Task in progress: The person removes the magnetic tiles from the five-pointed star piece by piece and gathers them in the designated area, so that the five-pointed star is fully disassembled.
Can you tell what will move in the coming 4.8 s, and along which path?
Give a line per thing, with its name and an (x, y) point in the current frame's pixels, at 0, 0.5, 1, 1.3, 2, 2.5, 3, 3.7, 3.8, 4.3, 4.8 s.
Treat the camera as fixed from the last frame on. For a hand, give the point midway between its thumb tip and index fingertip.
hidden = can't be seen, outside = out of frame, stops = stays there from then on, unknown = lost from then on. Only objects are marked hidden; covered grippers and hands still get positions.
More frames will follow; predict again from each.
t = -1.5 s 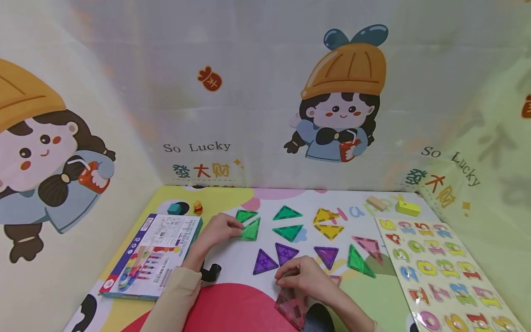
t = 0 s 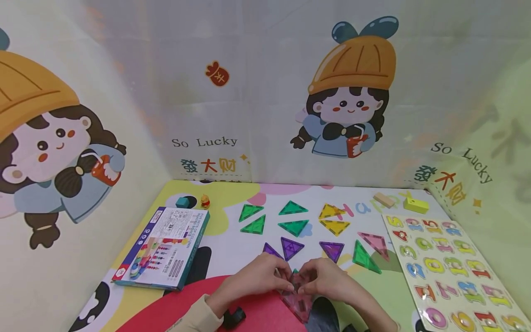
pink triangular magnetic tile: (299, 306) (298, 304) (296, 296) (284, 281) (222, 247) (220, 246) stops
pink triangular magnetic tile: (302, 291) (307, 296) (310, 295) (311, 293) (310, 293) (309, 290) (306, 272) (301, 266) (300, 265) (295, 262) (274, 258)
teal triangular magnetic tile: (295, 275) (295, 277) (295, 278) (294, 277) (290, 278) (290, 274) (294, 253) (298, 245) (299, 244) (296, 242) (306, 237)
left hand: (293, 291) (292, 290) (291, 284) (281, 272) (228, 238) (230, 240) (266, 256) (292, 271) (291, 271) (286, 267) (262, 261)
right hand: (298, 292) (296, 291) (300, 288) (302, 284) (300, 283) (300, 279) (303, 259) (302, 254) (302, 254) (304, 248) (315, 241)

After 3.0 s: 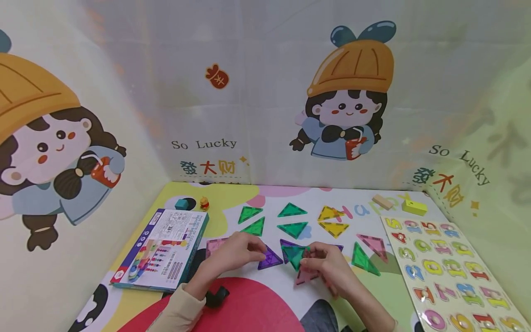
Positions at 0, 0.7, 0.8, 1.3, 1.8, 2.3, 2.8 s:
pink triangular magnetic tile: (305, 274) (300, 268) (300, 267) (294, 263) (273, 260) (239, 255) (232, 258)
teal triangular magnetic tile: (294, 255) (298, 246) (298, 246) (296, 244) (305, 238) (296, 249) (288, 278)
left hand: (265, 258) (291, 273) (291, 273) (285, 269) (262, 263) (227, 259) (223, 259)
right hand: (302, 261) (301, 256) (301, 256) (303, 250) (315, 242) (305, 249) (294, 273)

